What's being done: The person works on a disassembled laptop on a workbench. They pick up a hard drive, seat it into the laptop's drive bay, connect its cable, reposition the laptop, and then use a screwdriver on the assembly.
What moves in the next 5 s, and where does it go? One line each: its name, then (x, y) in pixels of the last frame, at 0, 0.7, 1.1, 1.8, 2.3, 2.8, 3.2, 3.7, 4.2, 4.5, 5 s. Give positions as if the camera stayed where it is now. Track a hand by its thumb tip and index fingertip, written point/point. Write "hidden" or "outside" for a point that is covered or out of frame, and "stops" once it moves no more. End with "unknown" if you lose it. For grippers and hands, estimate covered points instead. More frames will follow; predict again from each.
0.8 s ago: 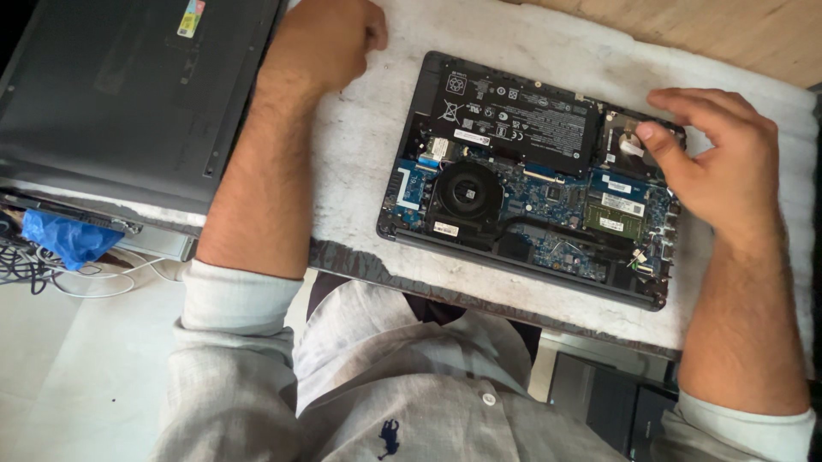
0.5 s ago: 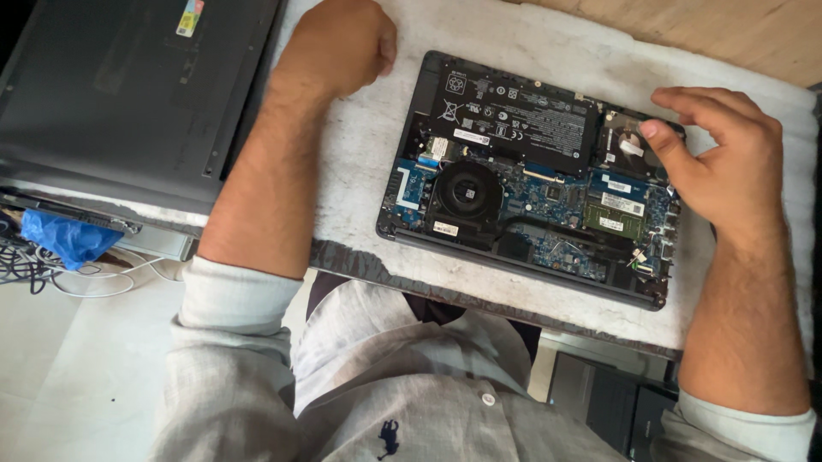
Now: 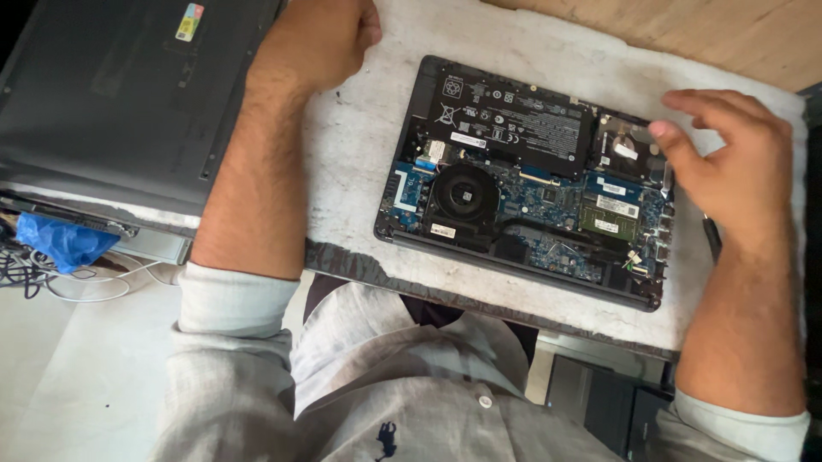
black and teal screwdriver: (710, 231) (710, 231) (771, 216) (651, 167) (648, 161) (646, 161) (668, 131) (676, 128) (714, 100) (680, 96) (599, 117)
tiny laptop screw: hidden hidden hidden (558, 122) (556, 112) (555, 113) (559, 101) (560, 97) (587, 101) (555, 157) (520, 166)
left hand: (370, 34)/(368, 33) (371, 54)/(373, 48) (434, 35)/(436, 31) (541, 105)/(556, 99) (536, 97)/(551, 92) (540, 114)/(553, 106) (539, 97)/(550, 93) (539, 119)/(555, 76) (506, 156)/(525, 141) (503, 160)/(533, 157) (506, 164)/(532, 162)
right hand: (657, 126)/(675, 96) (714, 213)/(740, 218) (757, 183)/(745, 194) (619, 170)/(644, 149) (617, 166)/(649, 147) (641, 163)/(648, 147) (684, 144)/(720, 121) (693, 139)/(741, 115) (733, 117)/(810, 72) (703, 98)/(790, 37) (591, 127)/(655, 66)

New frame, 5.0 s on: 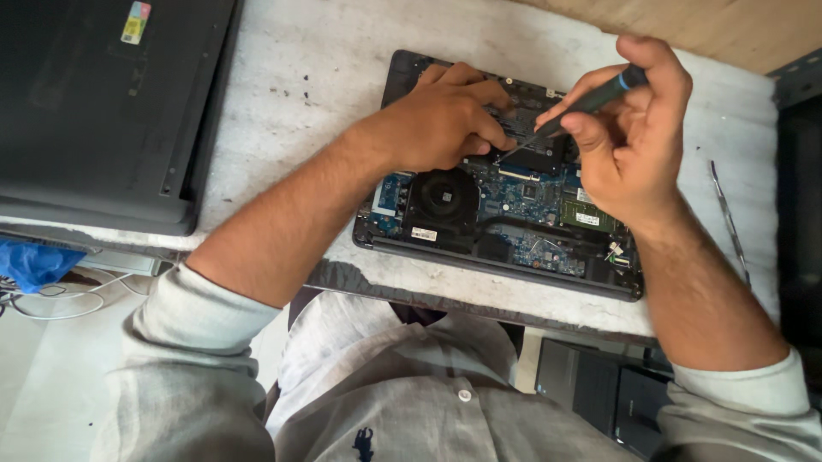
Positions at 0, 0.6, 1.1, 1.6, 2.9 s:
black and teal screwdriver: (574, 114) (565, 117) (557, 122) (551, 115) (543, 120)
left hand: (484, 156)/(509, 154) (485, 155)/(511, 152) (485, 156)/(511, 151) (485, 156)/(509, 153) (530, 153)/(546, 67)
right hand: (567, 118)/(628, 53) (554, 120)/(610, 55) (544, 127)/(592, 60) (531, 127)/(583, 63) (524, 146)/(572, 64)

